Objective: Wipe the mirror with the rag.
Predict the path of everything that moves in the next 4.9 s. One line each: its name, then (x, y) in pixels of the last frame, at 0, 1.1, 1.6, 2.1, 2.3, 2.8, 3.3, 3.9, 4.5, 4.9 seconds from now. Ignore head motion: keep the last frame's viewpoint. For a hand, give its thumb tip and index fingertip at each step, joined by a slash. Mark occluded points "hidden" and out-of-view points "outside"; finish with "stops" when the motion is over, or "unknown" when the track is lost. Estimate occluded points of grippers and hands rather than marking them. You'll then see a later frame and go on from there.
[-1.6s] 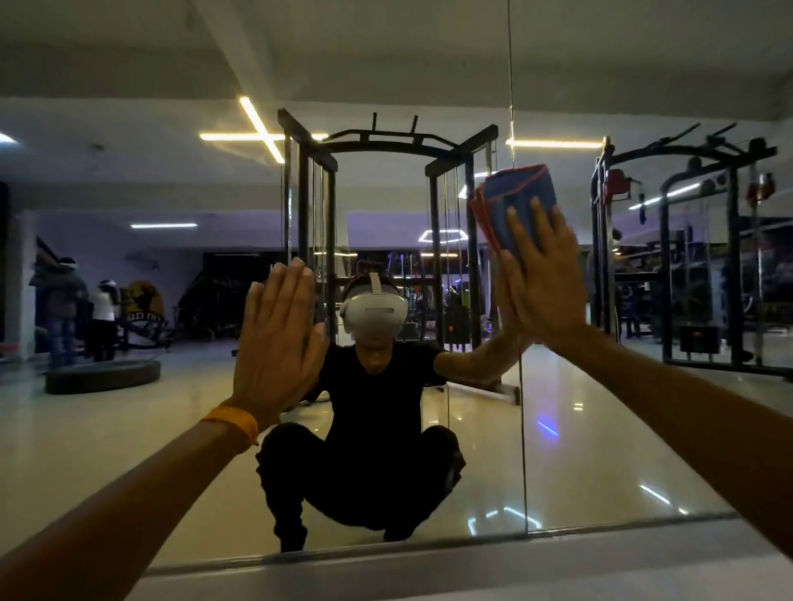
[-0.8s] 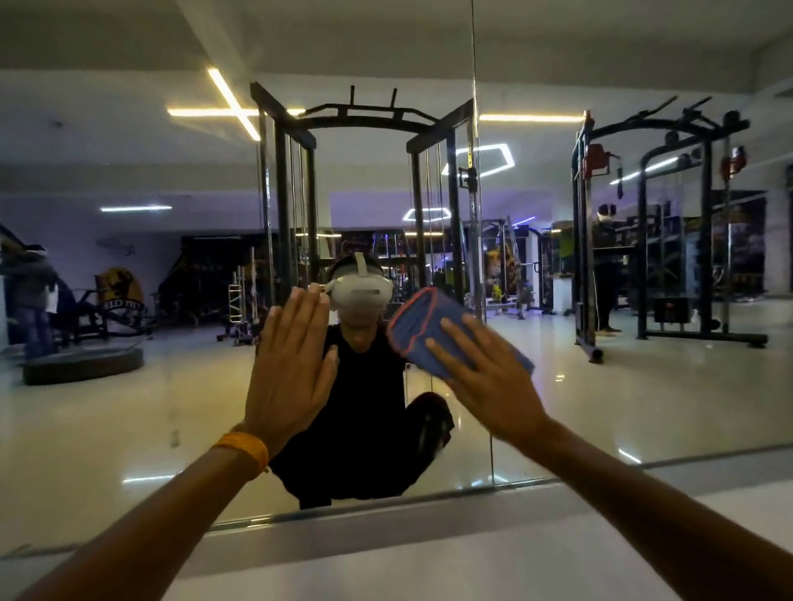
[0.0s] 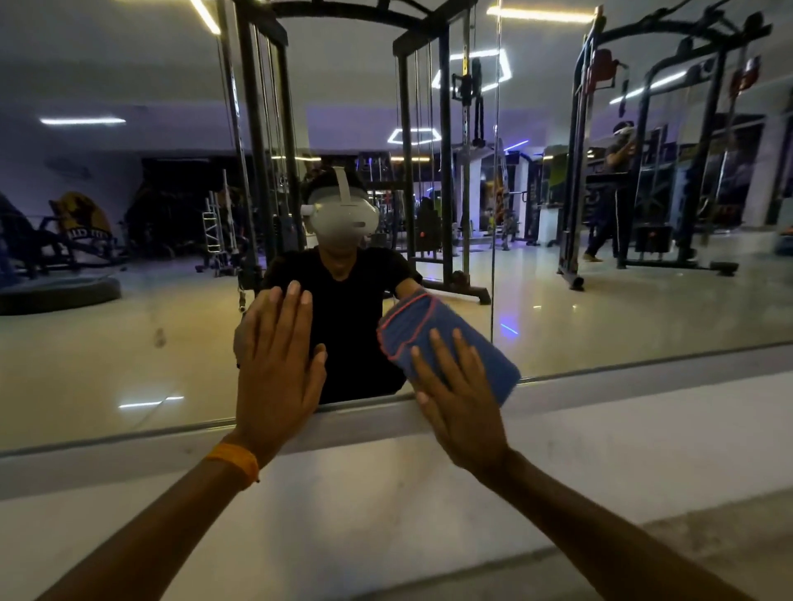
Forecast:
blue rag with red trim: (447, 348) (474, 332) (500, 316) (524, 296) (442, 315) (431, 286) (424, 246) (447, 296) (454, 313) (556, 278)
left hand: (320, 345)/(300, 295) (308, 359)/(292, 306) (302, 358)/(291, 306) (307, 356)/(295, 304) (303, 335)/(285, 282) (301, 272)/(283, 212) (302, 264)/(286, 206) (285, 329)/(265, 273) (347, 345)/(329, 292) (364, 338)/(346, 284)
right hand: (420, 386)/(418, 343) (463, 370)/(457, 326) (488, 347)/(490, 305) (508, 315)/(521, 280) (431, 350)/(420, 313) (425, 319)/(411, 282) (416, 285)/(408, 242) (438, 330)/(429, 290) (439, 345)/(429, 307) (535, 304)/(543, 265)

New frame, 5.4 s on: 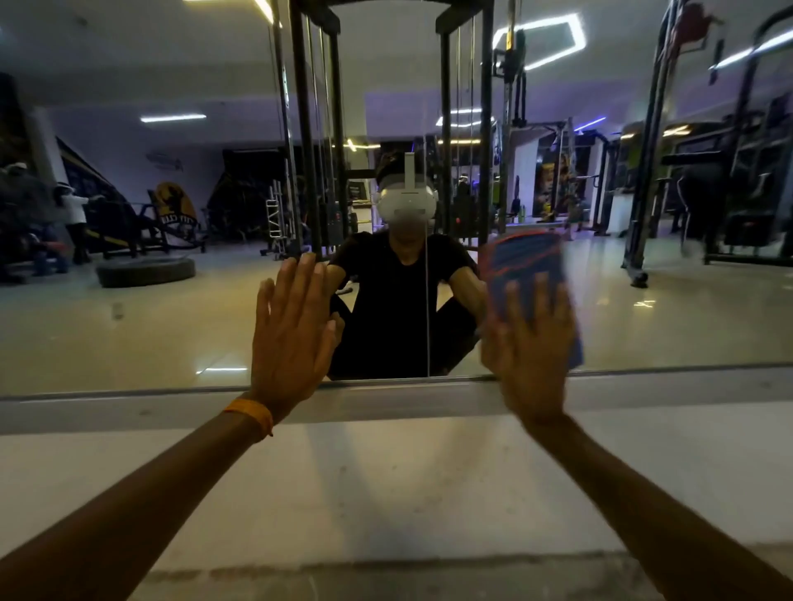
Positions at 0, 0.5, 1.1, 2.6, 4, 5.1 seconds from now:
blue rag with red trim: (530, 295) (527, 350) (461, 357) (489, 338) (470, 189) (553, 91)
left hand: (331, 318)/(316, 265) (350, 312)/(325, 262) (356, 337)/(346, 286) (364, 330)/(356, 281) (381, 181)/(362, 118) (370, 143)/(343, 78)
right hand: (504, 320)/(520, 277) (511, 382)/(501, 340) (450, 401)/(428, 361) (475, 375)/(459, 337) (452, 239)/(437, 197) (550, 133)/(551, 93)

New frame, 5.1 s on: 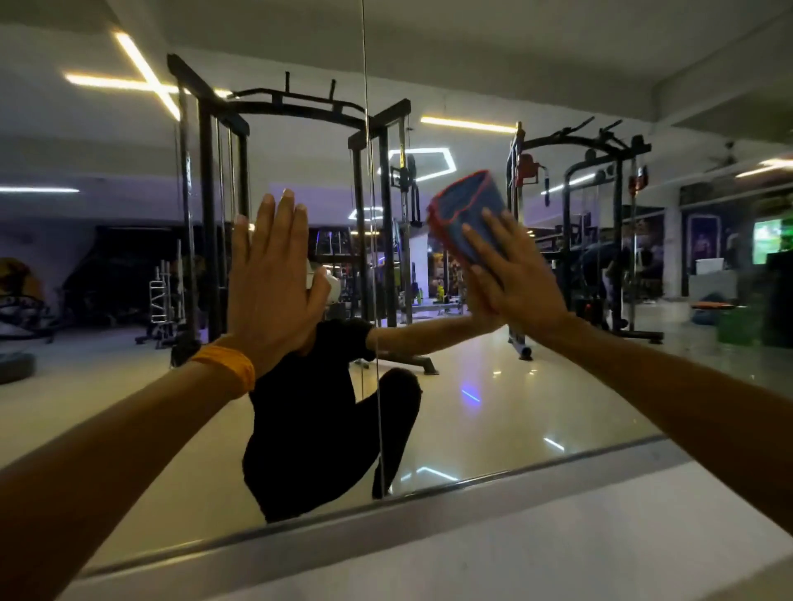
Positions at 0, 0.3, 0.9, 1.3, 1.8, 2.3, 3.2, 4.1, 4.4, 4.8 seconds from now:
blue rag with red trim: (478, 228) (492, 304) (546, 373) (551, 433) (496, 436) (495, 452) (592, 434) (608, 389) (569, 423) (545, 444)
left hand: (323, 263)/(296, 204) (382, 312)/(362, 256) (421, 367)/(397, 315) (417, 422)/(398, 370) (410, 444)/(396, 390) (404, 453)/(389, 401) (409, 459)/(390, 405) (421, 443)/(403, 391) (432, 442)/(414, 392) (437, 439)/(425, 389)
right hand: (480, 260)/(475, 228) (482, 343)/(477, 294) (533, 403)/(540, 366) (554, 466)/(537, 431) (501, 476)/(478, 442) (502, 493)/(475, 459) (579, 467)/(568, 427) (597, 408)/(601, 375) (578, 455)/(558, 425) (544, 486)/(525, 449)

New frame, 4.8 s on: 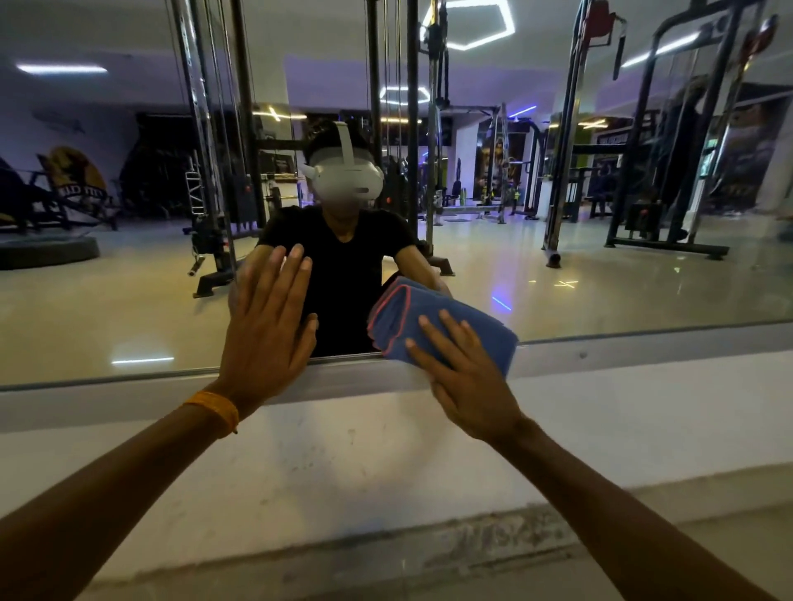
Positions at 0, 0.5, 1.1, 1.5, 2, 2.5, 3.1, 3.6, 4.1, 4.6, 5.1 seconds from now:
blue rag with red trim: (441, 330) (432, 290) (399, 269) (371, 268) (419, 214) (519, 106) (588, 69) (597, 250) (577, 287) (600, 306) (605, 322)
left hand: (312, 314)/(299, 260) (312, 287)/(311, 229) (261, 235)/(246, 171) (265, 234)/(249, 174) (292, 193)/(277, 129) (356, 122)/(330, 38) (374, 189)/(358, 129) (378, 283)/(362, 228) (379, 309)/(365, 256) (383, 309)/(367, 255) (379, 321)/(366, 268)
right hand: (432, 370)/(416, 333) (425, 326)/(406, 288) (397, 303)/(377, 268) (375, 304)/(346, 271) (428, 249)/(404, 216) (522, 153)/(506, 109) (576, 104)/(588, 59) (576, 272)/(599, 238) (552, 308)/(566, 269) (580, 339)/(585, 297) (584, 363)/(582, 319)

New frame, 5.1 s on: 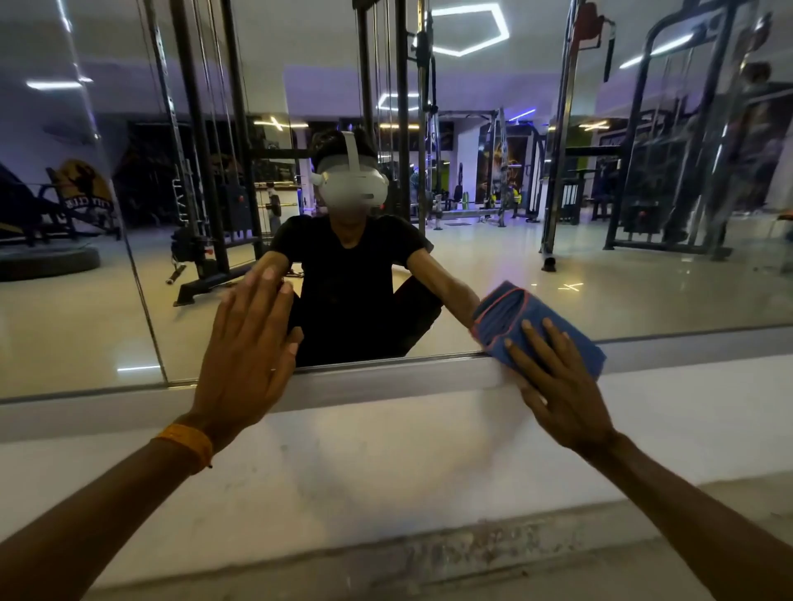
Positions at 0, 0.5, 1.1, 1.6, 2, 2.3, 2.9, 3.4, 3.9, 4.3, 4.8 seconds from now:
blue rag with red trim: (537, 335) (529, 338) (448, 227) (421, 158) (412, 87) (522, 25) outside (469, 83) (461, 227) (437, 272) (460, 338)
left hand: (294, 336)/(280, 282) (309, 348)/(299, 296) (319, 281)/(301, 223) (301, 200)/(281, 134) (313, 157)/(289, 86) (318, 140)/(293, 62) (345, 66)/outside (358, 95)/(323, 11) (348, 232)/(327, 171) (341, 275)/(321, 221) (334, 337)/(312, 283)
right hand: (517, 376)/(511, 331) (516, 375)/(511, 334) (427, 259)/(434, 211) (407, 208)/(402, 164) (402, 140)/(394, 83) (493, 48)/outside (443, 32)/outside (456, 138)/(441, 83) (438, 259)/(431, 220) (414, 304)/(408, 266) (453, 379)/(434, 345)

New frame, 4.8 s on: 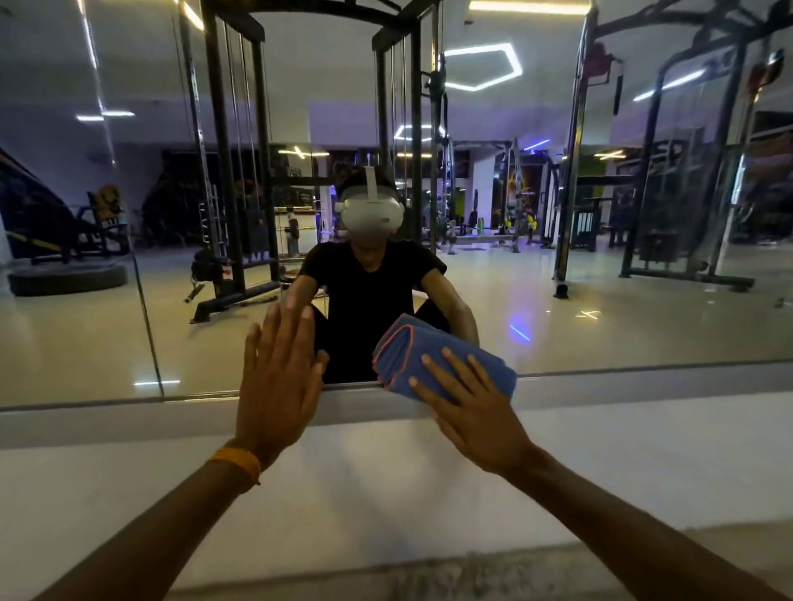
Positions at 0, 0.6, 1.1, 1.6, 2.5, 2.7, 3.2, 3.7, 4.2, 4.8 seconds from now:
blue rag with red trim: (442, 364) (425, 356) (387, 338) (430, 313) (419, 386) (474, 396) (480, 396) (487, 398) (426, 406) (379, 413)
left hand: (319, 360)/(300, 308) (310, 398)/(303, 345) (294, 363)/(273, 315) (279, 385)/(267, 335) (299, 411)/(291, 358) (305, 412)/(292, 360) (299, 412)/(288, 363) (264, 433)/(243, 380) (186, 434)/(170, 380) (158, 446)/(147, 392)
right hand: (435, 405)/(416, 370) (427, 394)/(404, 362) (385, 375)/(364, 342) (428, 345)/(414, 310) (425, 421)/(410, 386) (473, 423)/(470, 388) (461, 414)/(457, 373) (468, 415)/(464, 375) (413, 421)/(402, 384) (368, 427)/(357, 384)

